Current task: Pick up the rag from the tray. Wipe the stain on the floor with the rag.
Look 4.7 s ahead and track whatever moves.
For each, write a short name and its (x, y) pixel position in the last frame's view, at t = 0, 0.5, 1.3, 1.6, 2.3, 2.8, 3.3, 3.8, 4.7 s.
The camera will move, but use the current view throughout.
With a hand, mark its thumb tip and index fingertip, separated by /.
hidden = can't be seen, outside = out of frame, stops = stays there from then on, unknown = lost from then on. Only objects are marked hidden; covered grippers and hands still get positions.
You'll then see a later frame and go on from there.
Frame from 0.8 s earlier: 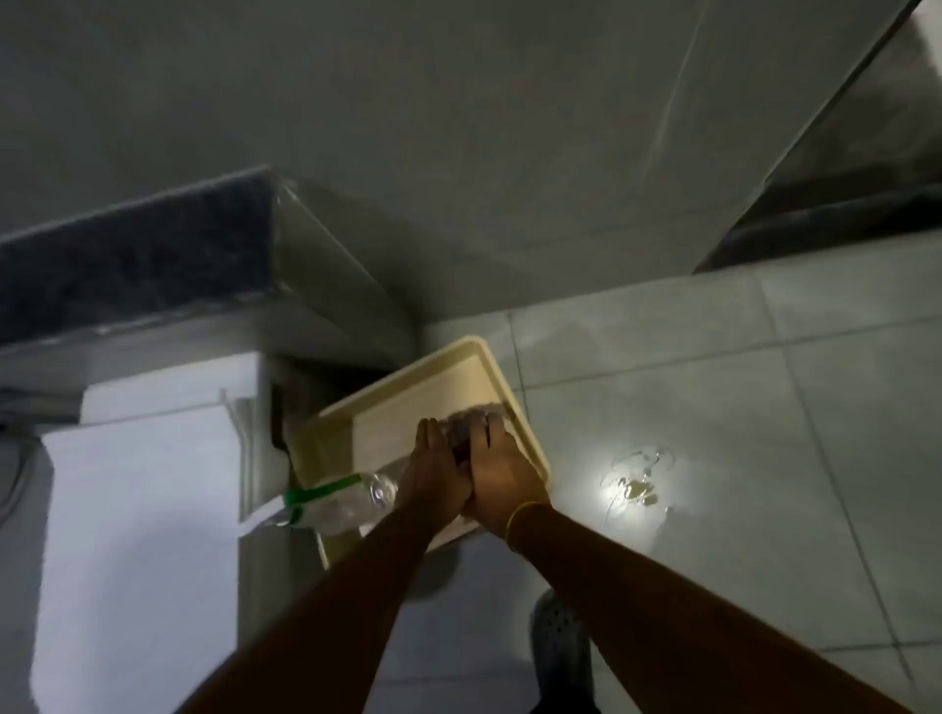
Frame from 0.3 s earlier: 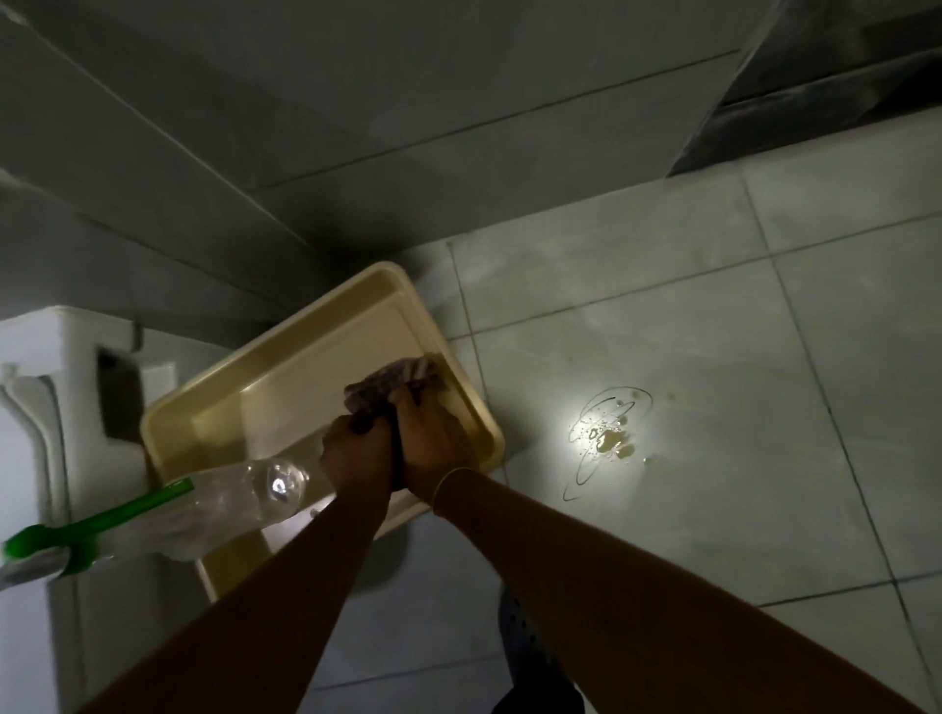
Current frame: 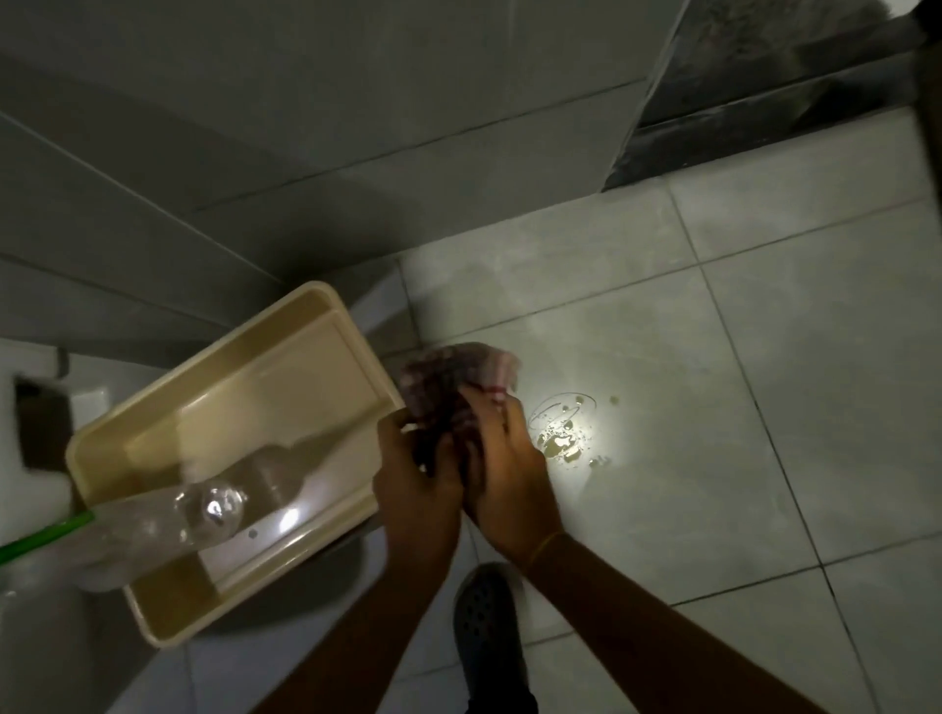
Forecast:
red plaid rag: (456, 395) (545, 513) (564, 509) (608, 404) (588, 396) (624, 445) (569, 510) (529, 462) (576, 513)
left hand: (445, 439)/(431, 417) (513, 518)/(497, 494) (516, 515)/(485, 483) (517, 515)/(484, 485) (517, 513)/(485, 483) (516, 513)/(486, 484) (515, 512)/(483, 484) (516, 508)/(485, 482) (561, 533)/(539, 513)
right hand: (449, 453)/(464, 386) (534, 547)/(555, 501) (551, 521)/(560, 478) (585, 422)/(612, 387) (554, 418)/(581, 385) (600, 464)/(620, 427) (568, 531)/(568, 487) (520, 489)/(522, 445) (581, 549)/(596, 506)

